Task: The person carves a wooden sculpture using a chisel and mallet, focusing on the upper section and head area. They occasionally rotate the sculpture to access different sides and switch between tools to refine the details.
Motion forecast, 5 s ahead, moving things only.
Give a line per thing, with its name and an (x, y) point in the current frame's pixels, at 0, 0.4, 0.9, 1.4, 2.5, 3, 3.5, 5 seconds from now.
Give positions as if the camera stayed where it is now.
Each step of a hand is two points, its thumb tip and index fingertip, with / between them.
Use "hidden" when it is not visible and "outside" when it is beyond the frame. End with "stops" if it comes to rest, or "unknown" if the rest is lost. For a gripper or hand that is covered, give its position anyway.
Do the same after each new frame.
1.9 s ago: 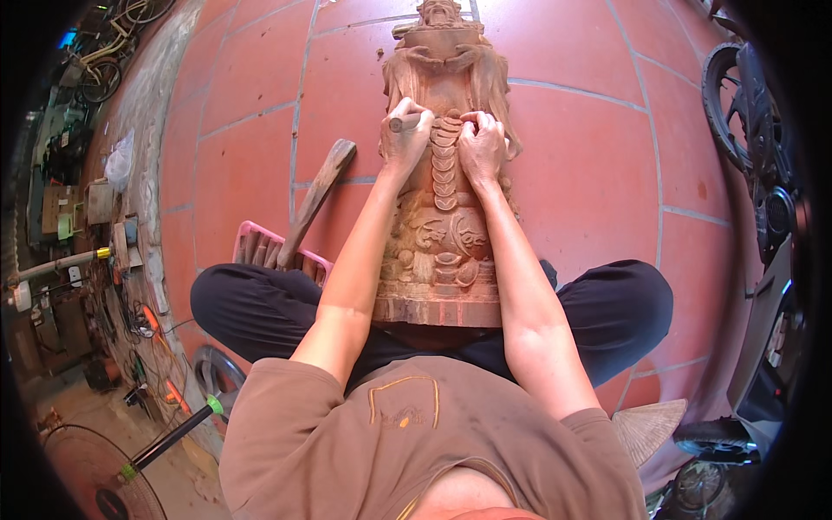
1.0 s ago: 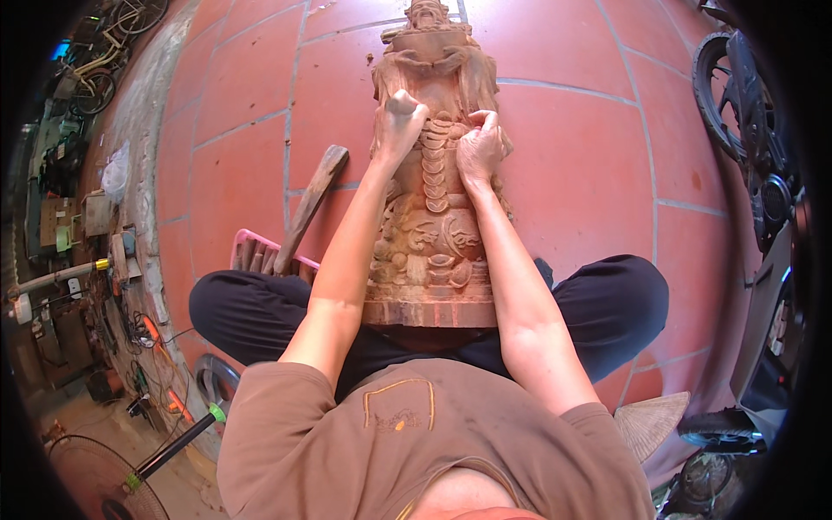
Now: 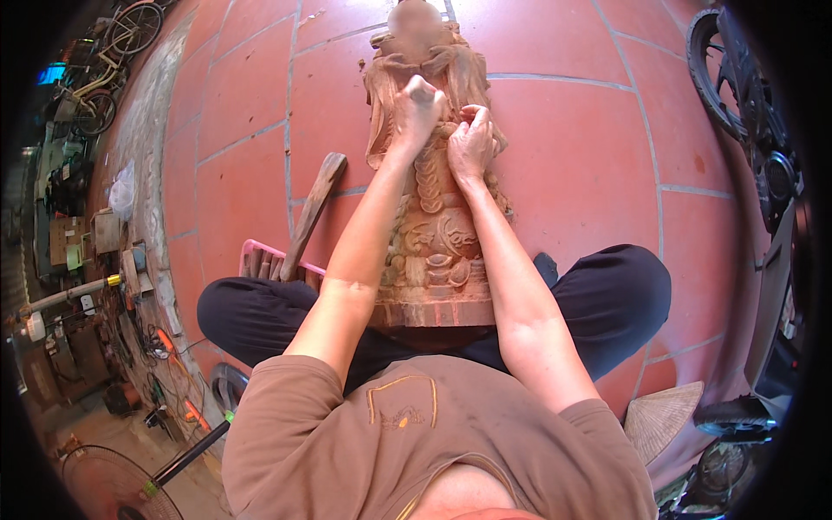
wood-handled carving chisel: (424, 95) (419, 131) (442, 139) (434, 127) (420, 80) (417, 79) (416, 76) (405, 75)
carved wooden statue: (433, 182) (437, 183) (437, 183) (437, 183) (452, 172) (449, 172) (447, 173) (438, 171)
left hand: (438, 95)/(430, 96) (437, 124)/(427, 124) (454, 141)/(446, 125) (446, 131)/(431, 117) (440, 72)/(437, 71) (439, 77)/(436, 78) (437, 73)/(436, 73) (432, 76)/(429, 78)
right hand: (466, 123)/(467, 110) (458, 127)/(453, 108) (443, 143)/(437, 118) (439, 126)/(437, 112) (485, 104)/(486, 95) (482, 102)/(484, 94) (480, 102)/(482, 94) (471, 102)/(475, 94)

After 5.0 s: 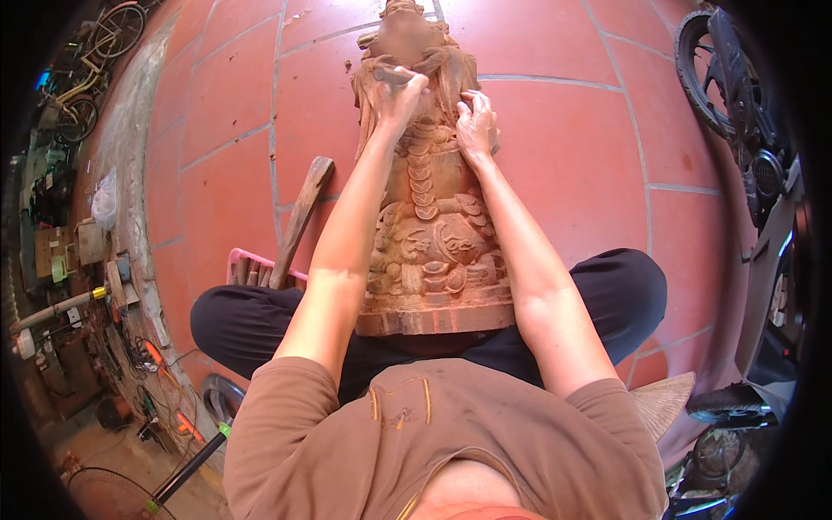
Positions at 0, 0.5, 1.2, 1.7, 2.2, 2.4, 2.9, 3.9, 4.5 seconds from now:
wood-handled carving chisel: (395, 78) (398, 76) (411, 110) (413, 106) (417, 127) (407, 105) (407, 83) (410, 91) (410, 92)
left hand: (423, 78)/(420, 81) (425, 74)/(421, 76) (445, 105)/(439, 109) (443, 97)/(437, 93) (447, 120)/(446, 118) (434, 96)/(433, 95) (433, 73)/(431, 70) (434, 81)/(432, 78) (431, 84)/(425, 80)
right hand: (462, 104)/(466, 97) (464, 104)/(463, 95) (479, 121)/(476, 103) (486, 121)/(478, 111) (487, 120)/(479, 110) (478, 113)/(473, 110) (476, 111)/(474, 110) (474, 111)/(471, 109) (464, 119)/(471, 115)

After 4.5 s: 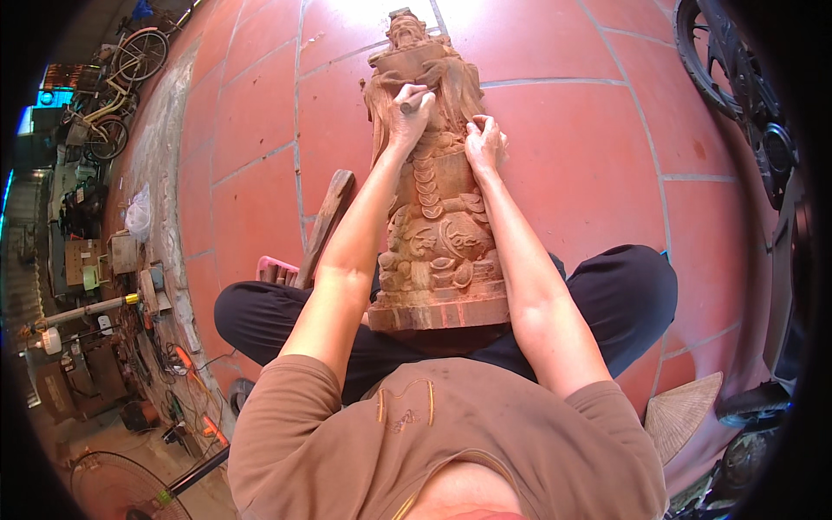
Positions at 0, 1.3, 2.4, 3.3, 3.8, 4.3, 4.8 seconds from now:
wood-handled carving chisel: (413, 104) (414, 110) (396, 114) (376, 106) (391, 104) (388, 98) (400, 100)
left hand: (431, 94)/(426, 92) (434, 102)/(428, 99) (414, 112)/(411, 106) (397, 98)/(394, 95) (407, 96)/(403, 92) (409, 90)/(405, 90) (414, 92)/(409, 93)

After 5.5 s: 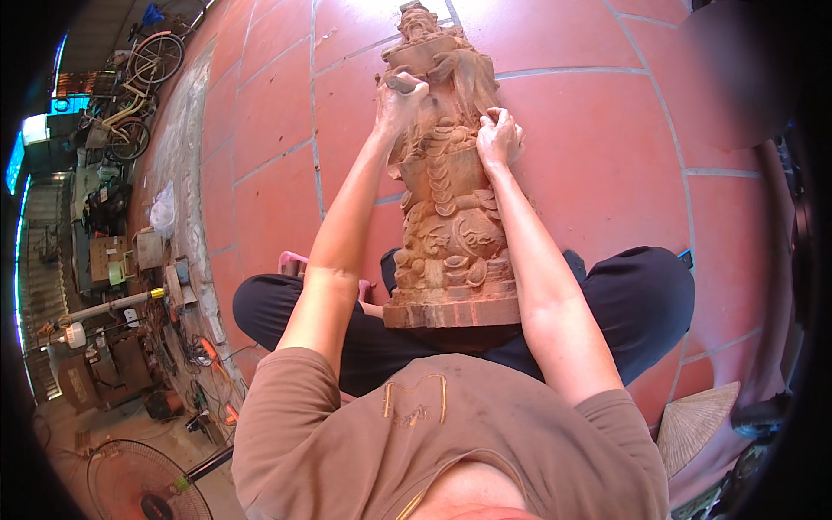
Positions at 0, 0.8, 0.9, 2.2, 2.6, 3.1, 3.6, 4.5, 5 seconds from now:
wood-handled carving chisel: (403, 84) (401, 124) (403, 130) (369, 111) (383, 137) (390, 148) (374, 149) (385, 139) (379, 133)
carved wooden statue: (447, 175) (440, 180) (444, 180) (434, 176) (445, 179) (446, 181) (449, 182) (468, 182) (466, 184)
left hand: (425, 88)/(419, 88) (416, 109)/(410, 107) (419, 117)/(414, 116) (394, 100)/(392, 102) (403, 130)/(402, 132) (407, 134)/(404, 133) (395, 136)/(395, 139) (406, 135)/(403, 138) (400, 126)/(398, 131)

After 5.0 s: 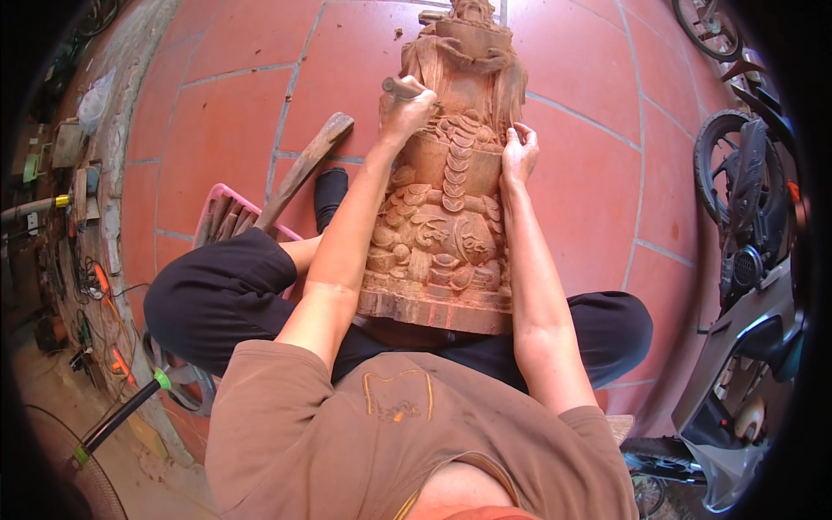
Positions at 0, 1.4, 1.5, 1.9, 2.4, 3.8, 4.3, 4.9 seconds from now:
wood-handled carving chisel: (406, 91) (392, 93) (394, 100) (399, 95) (401, 94) (417, 86) (416, 87) (420, 110)

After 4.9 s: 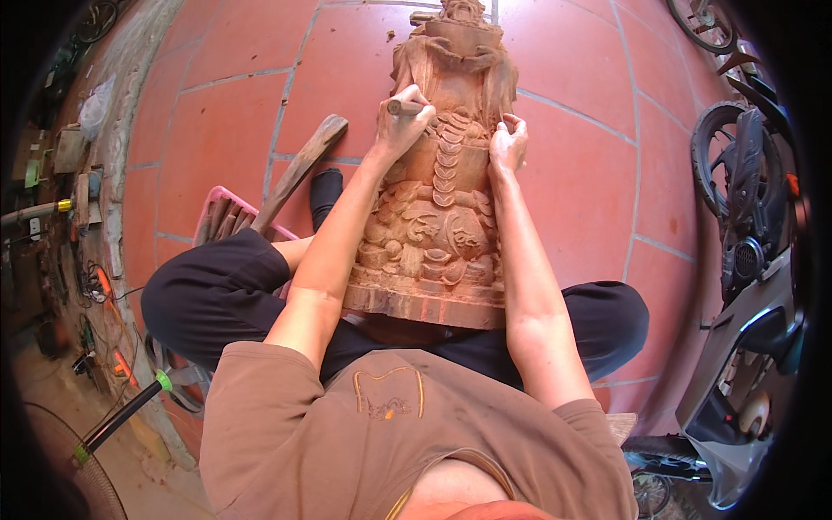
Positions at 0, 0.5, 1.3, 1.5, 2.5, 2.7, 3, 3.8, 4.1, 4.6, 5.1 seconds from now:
wood-handled carving chisel: (408, 109) (403, 92) (410, 110) (412, 78) (423, 91) (418, 91) (428, 102) (424, 100) (432, 80) (437, 95) (441, 99)
left hand: (429, 102)/(422, 104) (427, 97)/(421, 100) (433, 101)/(426, 104) (435, 86)/(428, 90) (442, 94)/(436, 95) (438, 98)/(431, 98) (445, 100)/(438, 100) (443, 99)/(435, 99) (452, 93)/(445, 92) (456, 100)/(448, 98) (454, 105)/(447, 102)

